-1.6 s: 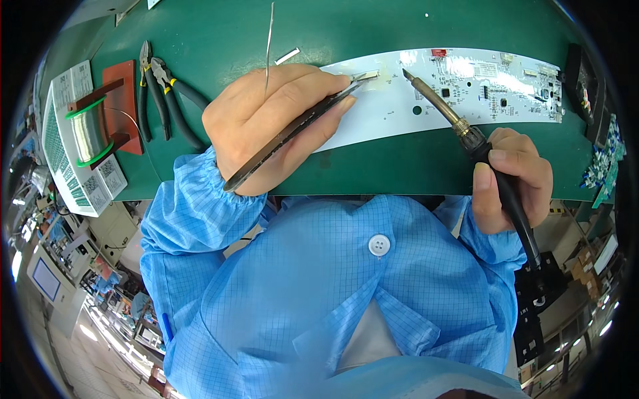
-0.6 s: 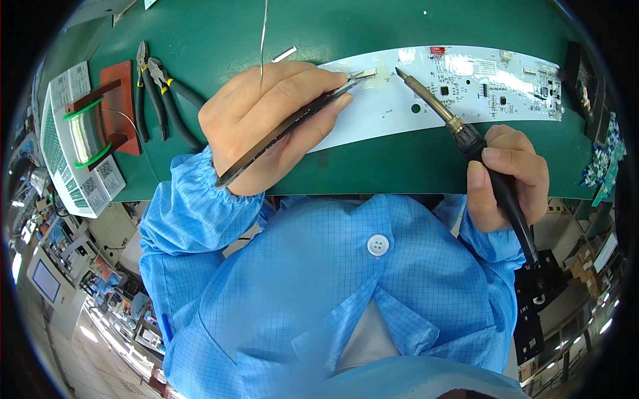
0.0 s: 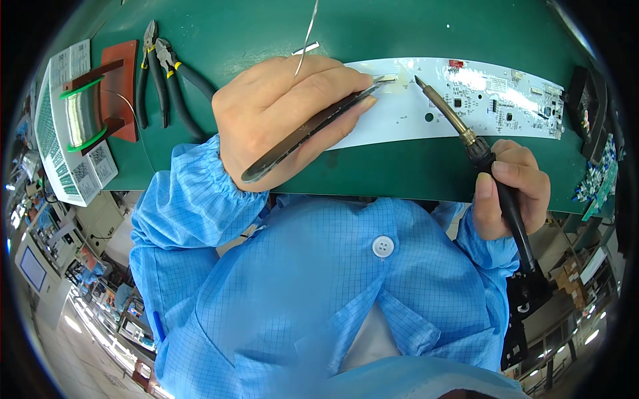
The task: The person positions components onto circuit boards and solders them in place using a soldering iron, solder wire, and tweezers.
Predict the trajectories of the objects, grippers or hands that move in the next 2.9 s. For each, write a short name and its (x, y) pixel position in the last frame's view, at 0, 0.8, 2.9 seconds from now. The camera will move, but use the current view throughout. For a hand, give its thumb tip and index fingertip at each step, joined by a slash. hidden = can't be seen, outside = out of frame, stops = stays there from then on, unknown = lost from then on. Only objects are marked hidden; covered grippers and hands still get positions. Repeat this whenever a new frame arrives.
black-handled soldering iron: (484, 162) (483, 161) (471, 157)
right hand: (474, 175)/(501, 164) (474, 175)/(502, 164) (465, 172)/(482, 159)

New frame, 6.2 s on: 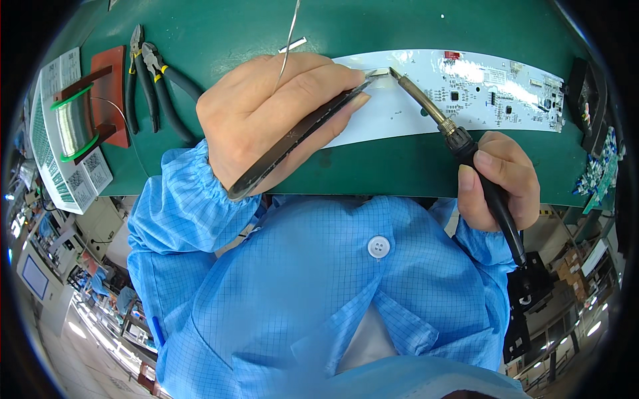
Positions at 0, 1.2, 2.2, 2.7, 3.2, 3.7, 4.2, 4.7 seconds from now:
black tweezers: (298, 134) (297, 133) (292, 127) (293, 128) (297, 132) (293, 127) (282, 115) (283, 113)
piece of solder wire: (290, 38) (288, 37) (283, 37) (283, 37) (291, 39) (283, 38) (267, 41) (267, 38)

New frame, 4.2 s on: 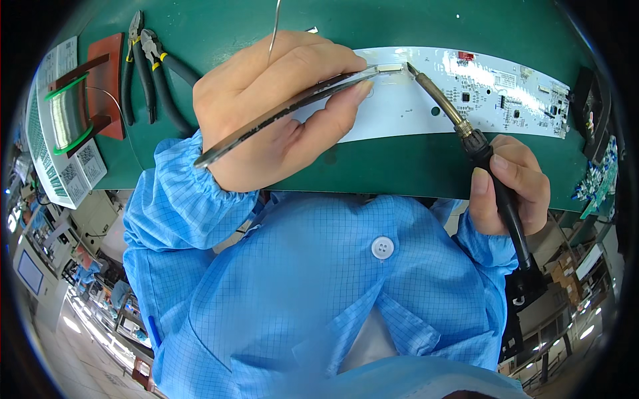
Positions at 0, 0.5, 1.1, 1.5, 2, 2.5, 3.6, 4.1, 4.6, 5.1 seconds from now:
black tweezers: (288, 108) (288, 106) (288, 110) (288, 112) (285, 118) (294, 133) stops
piece of solder wire: (275, 29) (275, 26) (281, 28) (284, 28) (280, 31) (292, 33) stops

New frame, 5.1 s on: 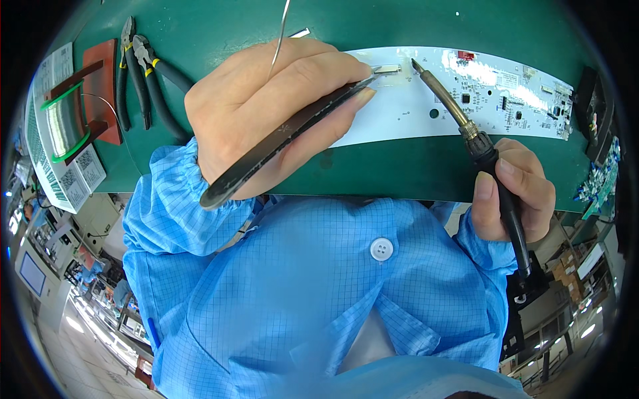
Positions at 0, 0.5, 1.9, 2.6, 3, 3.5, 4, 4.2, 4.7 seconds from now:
black-handled soldering iron: (486, 158) (486, 157) (490, 155) (496, 160) (413, 215) (388, 202) (385, 197) (386, 195) (386, 204)
black tweezers: (288, 133) (288, 132) hidden (242, 8) stops
piece of solder wire: (281, 36) (281, 36) hidden hidden (349, 84) (351, 83) (349, 80) (348, 82) (341, 83)
left hand: (342, 96)/(355, 66) (343, 97)/(355, 64) (240, 8)/outside (260, 47)/outside (305, 100)/(307, 97) (312, 89)/(317, 86) (310, 87)/(315, 79) (308, 87)/(314, 79) (305, 89)/(310, 81)
right hand: (472, 173)/(506, 164) (473, 172)/(507, 163) (485, 175)/(511, 162) (484, 172)/(507, 168) (404, 203)/(420, 212) (388, 192)/(381, 188) (387, 187)/(379, 182) (388, 186)/(380, 179) (387, 195)/(377, 189)

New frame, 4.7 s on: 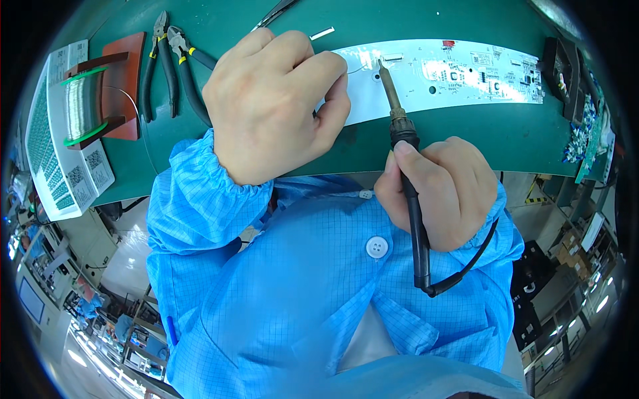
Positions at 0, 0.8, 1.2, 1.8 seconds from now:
black-handled soldering iron: (408, 161) (404, 159) (421, 162) (571, 123)
piece of solder wire: (358, 69) (362, 66) (360, 50) (362, 37)
left hand: (328, 77)/(335, 67) (331, 73)/(337, 66) (325, 63)/(331, 55) (340, 66)/(312, 72)
right hand: (406, 159)/(402, 143) (398, 153)/(397, 136) (412, 165)/(416, 149) (567, 117)/(571, 123)

